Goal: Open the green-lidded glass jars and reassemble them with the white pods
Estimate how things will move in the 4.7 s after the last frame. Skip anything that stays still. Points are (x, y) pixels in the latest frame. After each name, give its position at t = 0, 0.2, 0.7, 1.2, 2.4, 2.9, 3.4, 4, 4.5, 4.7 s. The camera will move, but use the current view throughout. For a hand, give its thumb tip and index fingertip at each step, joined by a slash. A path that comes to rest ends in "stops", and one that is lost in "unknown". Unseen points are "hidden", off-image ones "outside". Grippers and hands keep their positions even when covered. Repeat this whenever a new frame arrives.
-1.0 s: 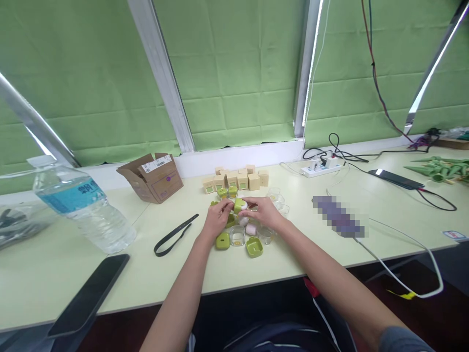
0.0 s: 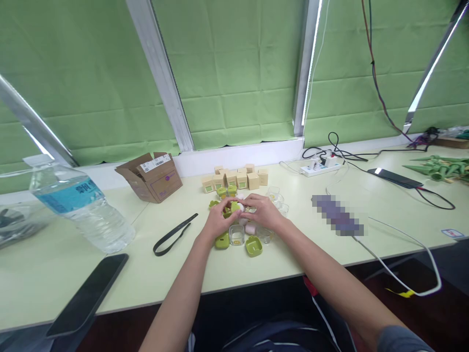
small green plastic holder: (235, 206) (234, 206) (232, 208) hidden (231, 202) (222, 197) (221, 199) (222, 198) stops
white pod: (240, 207) (240, 207) (239, 207) (241, 209) (250, 196) (252, 193) (245, 203) hidden hidden hidden
white pod: (243, 220) (243, 220) (243, 220) (243, 220) (243, 220) (243, 220) (243, 220) (233, 223) (231, 228) (231, 228)
left hand: (240, 210)/(238, 202) (238, 208)/(239, 203) (236, 206)/(239, 203) (236, 208)/(241, 205) (229, 200)/(231, 197) (217, 196)/(219, 191) (216, 196)/(219, 192) (218, 196)/(220, 193) (219, 197)/(221, 193) (222, 197)/(225, 195)
right hand: (239, 215)/(235, 201) (238, 215)/(235, 203) (237, 214)/(236, 205) (240, 213)/(241, 208) (248, 200)/(253, 194) (250, 198)/(250, 190) (244, 209)/(243, 200) (233, 225)/(231, 218) (236, 220)/(234, 219) (242, 211)/(239, 212)

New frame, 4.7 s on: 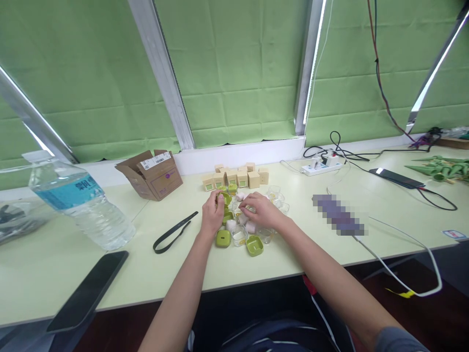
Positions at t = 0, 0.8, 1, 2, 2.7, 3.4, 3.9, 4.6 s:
small green plastic holder: (226, 198) (240, 204) (243, 200) (244, 204) (244, 205) (243, 203) stops
left hand: (222, 196)/(225, 193) (243, 211)/(239, 200) (241, 210)/(239, 195) (239, 207)/(239, 203) (240, 209)/(241, 207) (239, 206)/(240, 198) (245, 214)/(243, 194) (243, 212)/(241, 195)
right hand: (243, 209)/(240, 211) (243, 208)/(240, 206) (247, 203)/(243, 202) stops

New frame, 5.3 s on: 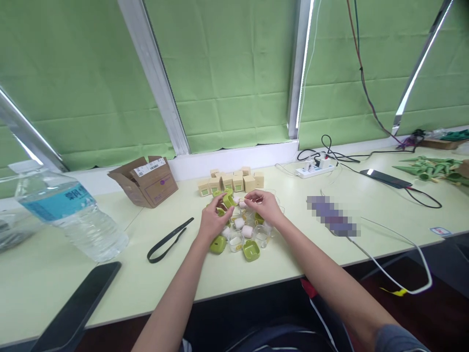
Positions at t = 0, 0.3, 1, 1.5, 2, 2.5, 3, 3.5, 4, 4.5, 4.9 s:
small green plastic holder: (228, 199) (223, 204) (218, 209) (210, 211) (201, 215) (207, 213) hidden hidden hidden hidden hidden
left hand: (233, 208)/(228, 195) (228, 210)/(223, 197) (222, 214)/(217, 200) (217, 215)/(209, 206) (209, 212)/(202, 217) (205, 217)/(206, 222) (207, 217)/(208, 216) (206, 213)/(208, 213) (225, 193)/(225, 186) (228, 191)/(230, 189) (226, 187)/(226, 188)
right hand: (246, 201)/(246, 200) (248, 200)/(244, 199) (238, 199)/(236, 199) (245, 203)/(242, 206) (241, 205)/(238, 208) (241, 206)/(238, 208) (242, 210)/(239, 213) stops

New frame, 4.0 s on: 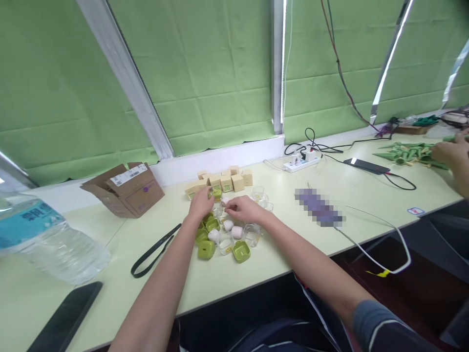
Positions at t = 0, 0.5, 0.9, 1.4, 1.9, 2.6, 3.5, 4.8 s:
small green plastic holder: (217, 194) (218, 193) (216, 192) (214, 197) (219, 205) (210, 202) (208, 203) (220, 201)
left hand: (212, 196)/(212, 188) (215, 193)/(218, 191) (212, 189)/(213, 191) (212, 192)/(211, 195) (216, 200)/(215, 203) (208, 198)/(207, 199) (208, 199)/(207, 202) (216, 202)/(216, 200)
right hand: (229, 212)/(227, 215) (229, 212)/(227, 215) (229, 212)/(227, 215) (226, 202)/(230, 204) (227, 212)/(227, 197) (226, 206)/(231, 193) (236, 192)/(239, 188) (223, 209)/(225, 197)

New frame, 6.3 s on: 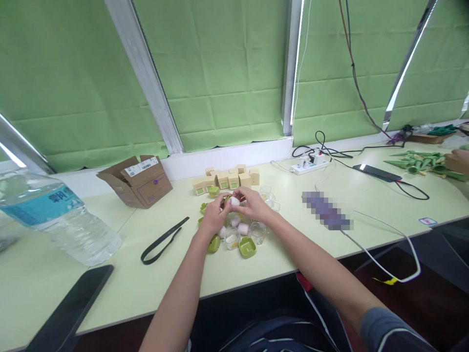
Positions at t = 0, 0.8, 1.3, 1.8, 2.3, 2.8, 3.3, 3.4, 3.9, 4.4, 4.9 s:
white pod: (235, 201) (234, 203) (235, 200) (234, 197) (237, 195) (241, 190) (247, 185) (247, 186) (240, 189) hidden hidden
left hand: (232, 201)/(233, 196) (230, 202)/(234, 198) (232, 198)/(235, 195) (232, 199)/(232, 191) (229, 197)/(229, 190) (224, 193)/(224, 190) (217, 191)/(220, 192) (217, 190)/(220, 193) (216, 191)/(219, 192) (221, 193)/(221, 190) (229, 196)/(221, 193)
right hand: (230, 207)/(233, 200) (233, 209)/(234, 202) (235, 206)/(235, 200) (234, 201)/(229, 193) (238, 198)/(236, 192) (243, 192)/(240, 187) (246, 187)/(245, 180) (246, 188)/(244, 183) (239, 192)/(236, 187) (236, 193)/(237, 192) (234, 196)/(233, 197)

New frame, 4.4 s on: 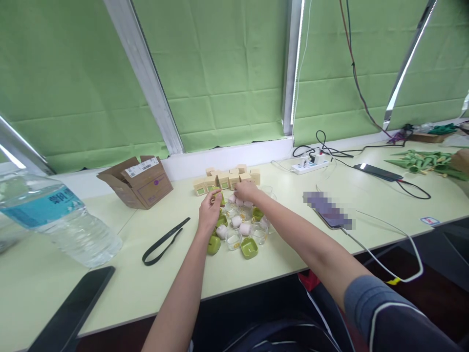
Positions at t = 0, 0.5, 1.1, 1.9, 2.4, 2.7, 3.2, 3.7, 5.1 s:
small green plastic holder: (221, 199) (227, 195) (235, 197) (237, 197) (237, 198) (236, 198) (237, 200) (237, 199) (221, 194)
left hand: (222, 193)/(222, 191) (230, 197)/(222, 193) (232, 197)/(231, 192) (231, 200)/(230, 195) (231, 200)/(230, 196) (232, 201)/(231, 194) (230, 202)/(233, 199) (231, 200)/(234, 195) (228, 197)/(219, 190)

